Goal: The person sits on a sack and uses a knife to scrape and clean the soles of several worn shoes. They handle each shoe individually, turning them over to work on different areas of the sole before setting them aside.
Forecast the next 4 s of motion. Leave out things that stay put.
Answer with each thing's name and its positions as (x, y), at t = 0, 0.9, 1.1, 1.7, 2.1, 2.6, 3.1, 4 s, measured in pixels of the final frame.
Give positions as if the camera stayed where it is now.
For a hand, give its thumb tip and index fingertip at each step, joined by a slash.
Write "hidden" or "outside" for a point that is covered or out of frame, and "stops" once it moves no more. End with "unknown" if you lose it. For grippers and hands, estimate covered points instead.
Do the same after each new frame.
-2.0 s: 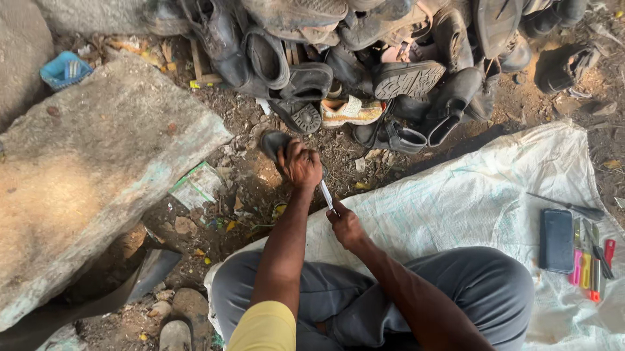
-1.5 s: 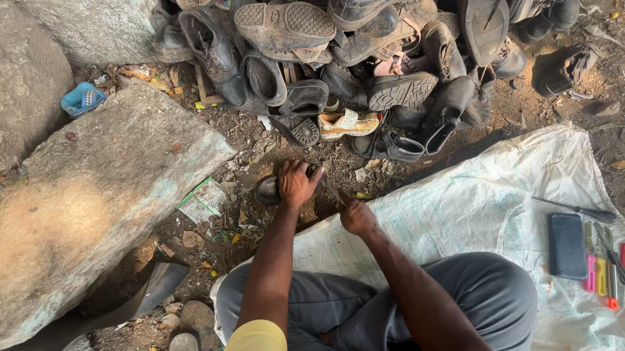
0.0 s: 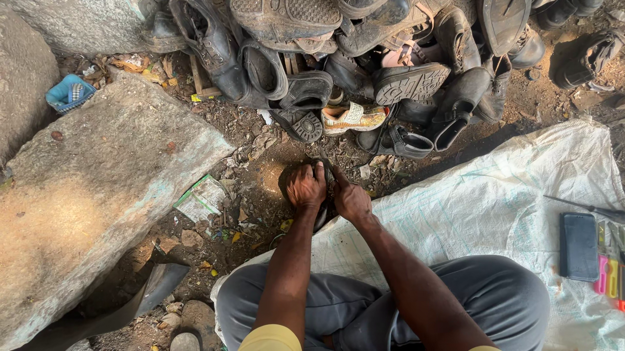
knife: (330, 170) (330, 171) (333, 179) (334, 183) (323, 165) (336, 201) (333, 205) (328, 202)
left hand: (319, 163)/(311, 172) (318, 163)/(311, 173) (316, 162)/(310, 171) (315, 165)/(308, 171) (318, 167)/(313, 174) (314, 165)/(307, 168) (308, 162)/(302, 167) (299, 160)/(297, 165)
right hand: (334, 183)/(335, 165) (332, 182)/(334, 163) (338, 194)/(338, 176) (339, 196)/(339, 177) (333, 180)/(330, 163) (340, 210)/(335, 189) (336, 213)/(334, 193) (335, 219)/(333, 199)

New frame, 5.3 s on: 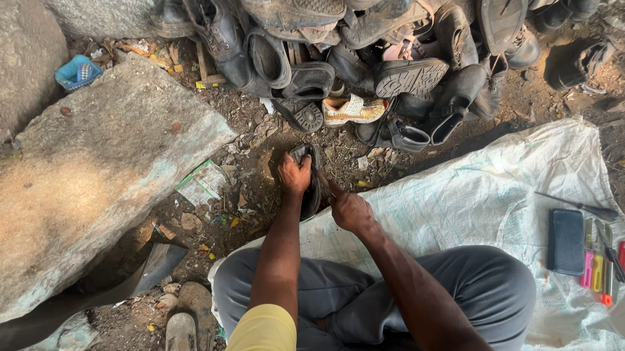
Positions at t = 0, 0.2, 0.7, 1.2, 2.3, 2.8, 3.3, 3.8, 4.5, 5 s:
knife: (324, 182) (322, 180) (327, 198) (328, 206) (331, 184) (322, 176) (321, 176) (330, 191) (346, 191) (334, 196)
small black shoe: (307, 178) (306, 179) (307, 176) (308, 182) (300, 166) stops
left hand: (307, 156)/(292, 157) (304, 157)/(293, 159) (302, 152)/(289, 153) (308, 157)/(288, 154) (302, 151)/(271, 151) (300, 157)/(273, 153) (301, 157)/(276, 153) (307, 159)/(282, 152) (303, 155)/(280, 153) (301, 158)/(273, 156)
right hand: (334, 197)/(329, 178) (328, 192)/(325, 175) (330, 213)/(331, 193) (329, 216)/(330, 202) (333, 192)/(336, 173) (329, 191)/(326, 172) (333, 190)/(329, 178) (335, 205)/(333, 189) (348, 210)/(353, 193) (340, 212)/(342, 193)

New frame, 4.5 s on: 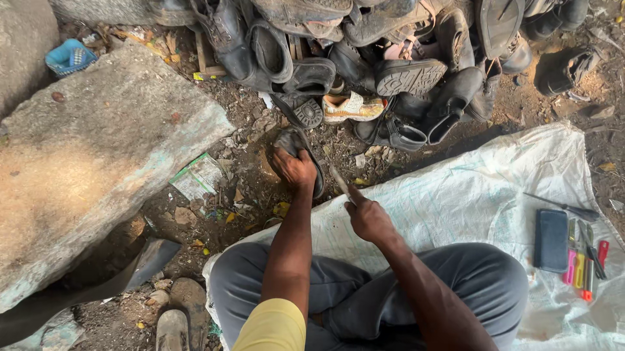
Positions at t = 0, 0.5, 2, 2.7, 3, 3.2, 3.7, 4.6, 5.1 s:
knife: (343, 186) (331, 191) (330, 194) (327, 189) (326, 187) (328, 185) (331, 195) (328, 184) (321, 188)
left hand: (300, 150)/(276, 148) (298, 153)/(269, 151) (313, 157)/(278, 144) (310, 180)/(300, 174) (299, 168)/(285, 173) (300, 167)/(287, 175) (307, 162)/(293, 172) (303, 169)/(298, 170) (302, 165)/(296, 164)
right hand: (346, 205)/(350, 189) (337, 207)/(339, 188) (336, 206)/(331, 188) (332, 199)/(335, 198) (332, 197)/(329, 185) (332, 193)/(331, 181) (337, 206)/(333, 203) (331, 192)/(334, 177) (322, 195)/(319, 189)

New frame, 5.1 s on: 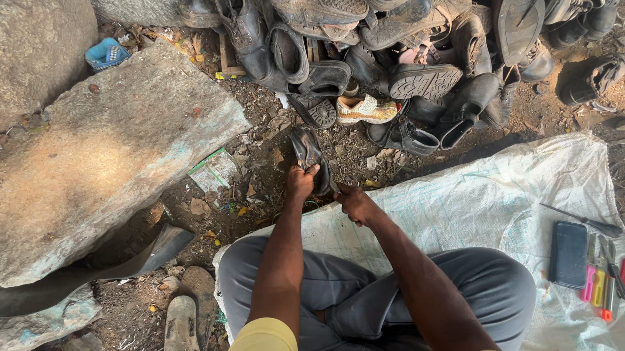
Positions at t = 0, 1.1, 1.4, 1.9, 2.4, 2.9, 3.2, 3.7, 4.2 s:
knife: (335, 188) (328, 202) (329, 207) (337, 196) (338, 181) (331, 165) (332, 181) (330, 186) (315, 182)
small black shoe: (311, 159) (314, 157) (307, 153) (296, 164) (295, 164) (293, 165) (295, 164) (276, 165) (287, 162)
left hand: (318, 166)/(311, 165) (318, 163)/(310, 166) (313, 158)/(309, 160) (291, 156)/(259, 152) (325, 178)/(314, 145) (319, 163)/(315, 150) (319, 161)/(315, 148) (278, 147)/(272, 139) (292, 166)/(284, 149)
right hand: (336, 195)/(333, 189) (328, 212)/(326, 213) (327, 218)/(328, 206) (335, 204)/(341, 188) (337, 198)/(342, 179) (332, 184)/(335, 164) (334, 199)/(339, 181) (333, 196)/(334, 188) (321, 188)/(317, 180)

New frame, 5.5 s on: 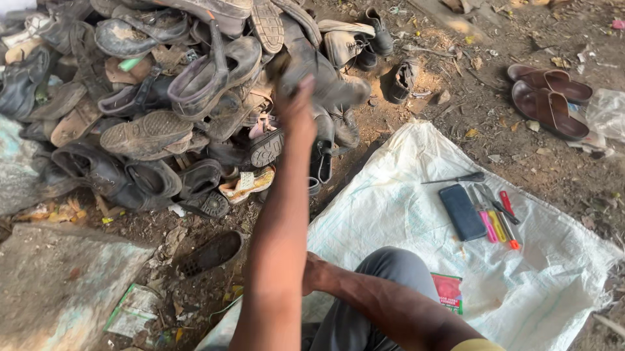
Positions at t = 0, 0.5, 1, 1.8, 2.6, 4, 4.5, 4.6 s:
knife: hidden (262, 283) (278, 271) (263, 273) hidden (211, 255) (251, 275) (240, 275)
small black shoe: (293, 76) (473, 10) hidden hidden hidden hidden hidden hidden
dark detached shoe sole: (210, 253) (212, 253) (200, 257) outside stops
yellow shoe with white strap: (247, 183) (247, 183) (247, 183) (247, 183) (216, 250) (232, 236) stops
left hand: (300, 87)/(284, 80) (241, 236)/(218, 205) (202, 292)/(169, 265) (231, 232)/(219, 218) (216, 269)/(197, 252) (213, 265)/(216, 270) (215, 268)/(211, 261) (217, 270)/(214, 263)
right hand: (286, 285)/(273, 277) (288, 285)/(275, 281) (296, 277)/(284, 265) (280, 281)/(269, 265) (274, 256)/(270, 243) (230, 270)/(229, 249) (253, 290)/(256, 275) (253, 290)/(256, 276)

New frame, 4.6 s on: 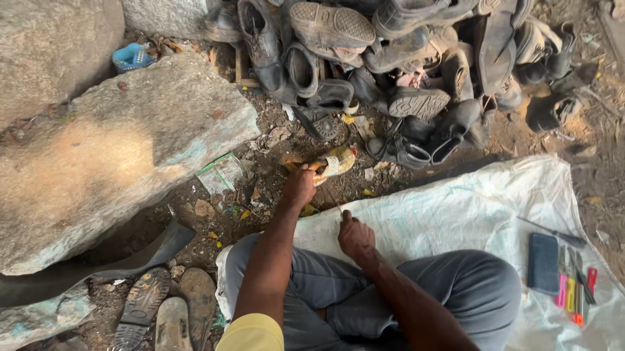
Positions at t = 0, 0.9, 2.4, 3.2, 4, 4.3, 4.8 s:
right hand: (341, 221)/(347, 212) (336, 208)/(340, 196) (341, 206)/(344, 217) (339, 199)/(340, 201) (332, 193)/(331, 204) (328, 198)/(327, 206) (324, 207)/(323, 209)

